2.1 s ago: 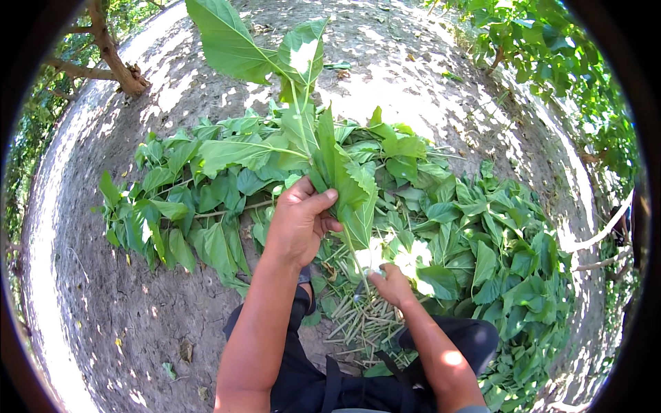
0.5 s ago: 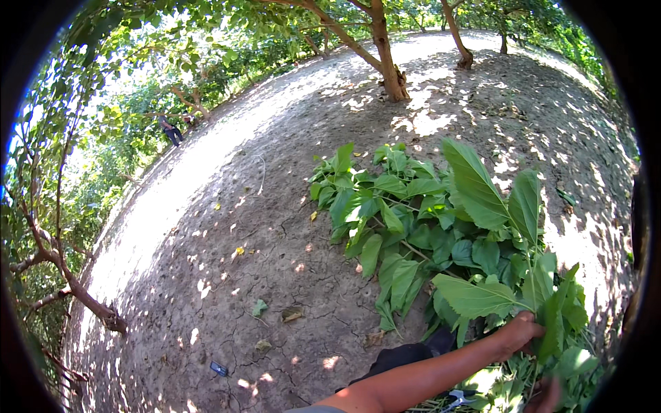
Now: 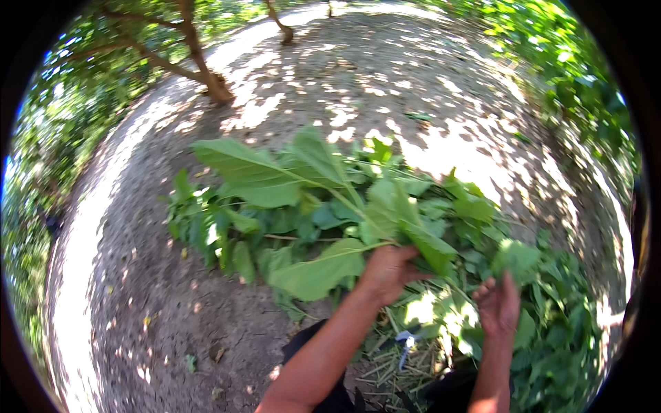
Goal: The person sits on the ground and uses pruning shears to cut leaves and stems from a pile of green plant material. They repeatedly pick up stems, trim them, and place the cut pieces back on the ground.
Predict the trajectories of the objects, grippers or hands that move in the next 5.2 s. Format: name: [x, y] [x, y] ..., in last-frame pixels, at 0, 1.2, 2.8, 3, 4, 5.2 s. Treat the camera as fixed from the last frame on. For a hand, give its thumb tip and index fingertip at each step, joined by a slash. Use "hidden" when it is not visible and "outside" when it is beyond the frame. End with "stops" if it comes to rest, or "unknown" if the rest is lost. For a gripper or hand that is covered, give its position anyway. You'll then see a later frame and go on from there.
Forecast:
long green plant stem: [398, 246] [439, 271] [461, 286] [456, 283] [456, 280] [446, 268]
bunch of large green leaves: [426, 240] [469, 279] [502, 270] [521, 268] [509, 257] [522, 270]
left hand: [420, 243]/[426, 234] [460, 280]/[463, 271] [470, 313]/[471, 306] [469, 296]/[469, 288] [464, 318]/[468, 303] [454, 270]/[456, 271]
right hand: [509, 271]/[500, 271] [474, 307]/[482, 293] [487, 296]/[479, 288] [506, 292]/[497, 288] [481, 308]/[483, 295] [497, 298]/[493, 300]

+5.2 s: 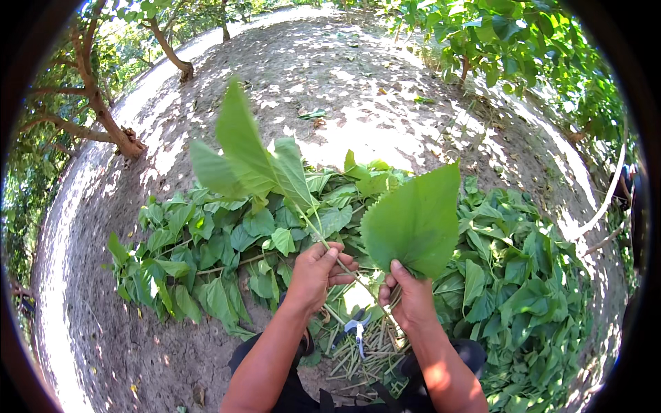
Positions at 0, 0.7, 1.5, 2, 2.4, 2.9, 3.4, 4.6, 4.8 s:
long green plant stem: [330, 251] [375, 278] [343, 272] [344, 256] [331, 254] [322, 243] [342, 256] [323, 242] [329, 244]
bunch of large green leaves: [413, 225] [414, 223] [364, 245] [414, 225] [416, 232] [406, 234] [402, 224] [432, 215] [437, 218]
left hand: [338, 250]/[345, 250] [383, 300]/[382, 302] [344, 257]/[350, 249] [345, 253]/[355, 248] [322, 240]/[331, 239] [344, 244]/[346, 247] [365, 265]/[367, 256] [325, 241]/[330, 234] [329, 241]/[335, 235]
right hand: [394, 262]/[392, 265] [385, 260]/[386, 261] [372, 281]/[368, 273] [388, 270]/[387, 263] [386, 275]/[386, 261] [388, 273]/[389, 267] [370, 280]/[373, 266] [398, 262]/[398, 261] [403, 261]/[404, 259]

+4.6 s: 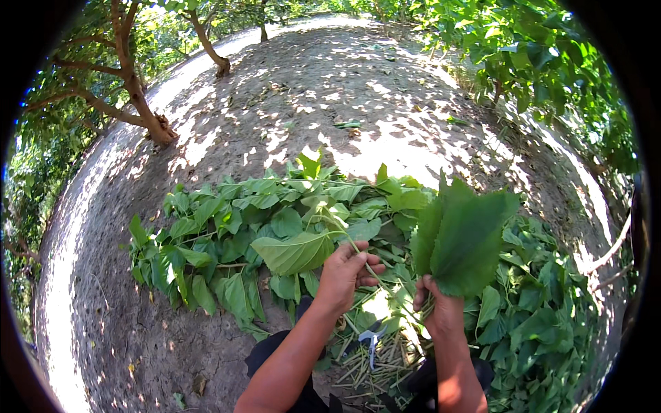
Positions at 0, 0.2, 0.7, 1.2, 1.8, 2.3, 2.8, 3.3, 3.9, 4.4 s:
long green plant stem: [357, 252] [363, 254] [369, 260] [396, 285] [394, 294] [394, 285] [386, 283] [401, 288] [407, 294] [395, 283]
bunch of large green leaves: [462, 237] [466, 240] [461, 239] [455, 239] [416, 239] [443, 244] [457, 244] [466, 242] [449, 240] [449, 241]
left hand: [360, 250]/[364, 244] [364, 251]/[369, 246] [368, 252]/[372, 248] [400, 277]/[403, 275] [401, 283]/[404, 287] [394, 272]/[401, 277] [385, 268]/[388, 261] [402, 277]/[403, 285] [411, 291]/[412, 297] [398, 274]/[403, 281]
right hand: [426, 278]/[426, 277] [431, 278]/[431, 276] [425, 279]/[427, 273] [417, 279]/[417, 273] [409, 283]/[412, 272] [410, 283]/[410, 273] [422, 283]/[419, 276] [434, 270]/[431, 269] [417, 282]/[416, 280] [415, 283]/[412, 277]

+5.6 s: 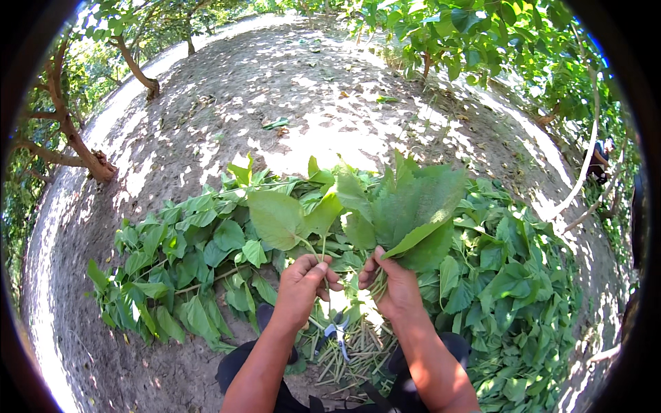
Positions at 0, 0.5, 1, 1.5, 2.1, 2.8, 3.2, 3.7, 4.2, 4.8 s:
long green plant stem: [325, 268] [300, 257] [299, 255] [305, 257] [346, 275] [352, 278] [349, 276] [334, 266] [356, 274] [359, 285]
bunch of large green leaves: [411, 215] [425, 209] [464, 232] hidden hidden hidden hidden hidden hidden hidden
small bunch of green leaves: hidden hidden hidden [505, 230] [402, 234] [409, 257] [405, 259] [355, 303] [399, 232] [395, 230]
left hand: [323, 263]/[328, 259] [298, 251]/[304, 247] [298, 251]/[304, 247] [304, 252]/[313, 252] [345, 274]/[349, 274] [351, 279]/[354, 281] [348, 276]/[353, 274] [335, 269]/[335, 262] [353, 283]/[357, 280] [355, 289]/[357, 290]
right hand: [380, 252]/[377, 254] [419, 250]/[417, 249] [503, 239]/[493, 240] [489, 240]/[482, 236] [386, 256]/[369, 268] [368, 266]/[364, 264] [360, 277]/[358, 270] [345, 298]/[348, 282] [375, 265]/[372, 268] [370, 267]/[370, 266]

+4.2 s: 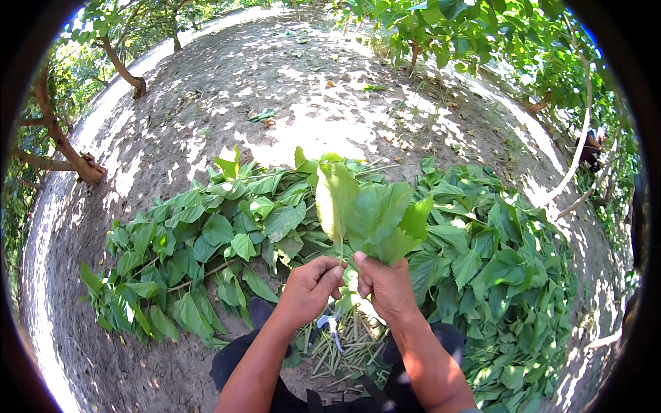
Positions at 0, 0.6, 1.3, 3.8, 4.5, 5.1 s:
long green plant stem: [342, 264] [345, 275] [312, 251] [269, 238] [274, 225] [237, 237]
left hand: [339, 273]/[343, 270] [342, 280]/[343, 280] [309, 251]/[313, 251] [274, 256]/[275, 251] [279, 267]/[271, 251] [237, 260]/[234, 254]
right hand: [361, 254]/[358, 258] [355, 256]/[356, 256] [401, 249]/[405, 245] [335, 299]/[338, 304] [341, 338]/[344, 336] [335, 338]/[337, 332]

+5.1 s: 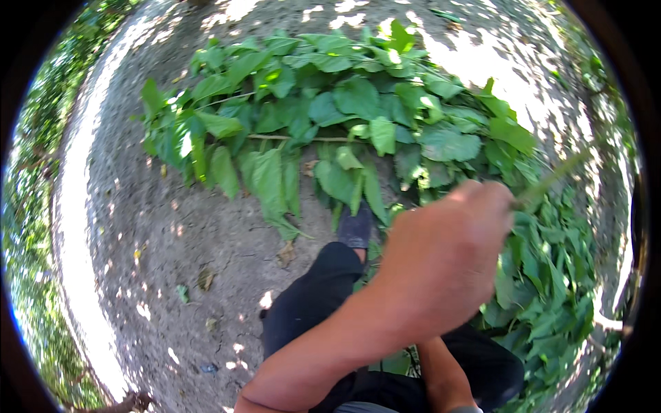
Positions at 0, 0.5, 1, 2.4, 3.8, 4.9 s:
long green plant stem: [522, 198] [493, 135] [529, 141] [558, 215] [505, 189] [516, 216]
pruning shears: [413, 273] [413, 272] [423, 279] [548, 251] [558, 283] [562, 287]
left hand: [494, 229]/[492, 213] [476, 199]/[471, 190] [497, 211]/[493, 202] [537, 281]/[526, 284] [483, 162]/[501, 148] [501, 181]/[517, 171]
right hand: [407, 292]/[411, 285] [401, 294]/[403, 285] [427, 290]/[433, 284] [496, 325]/[523, 289] [523, 340]/[525, 299] [530, 329]/[530, 317]

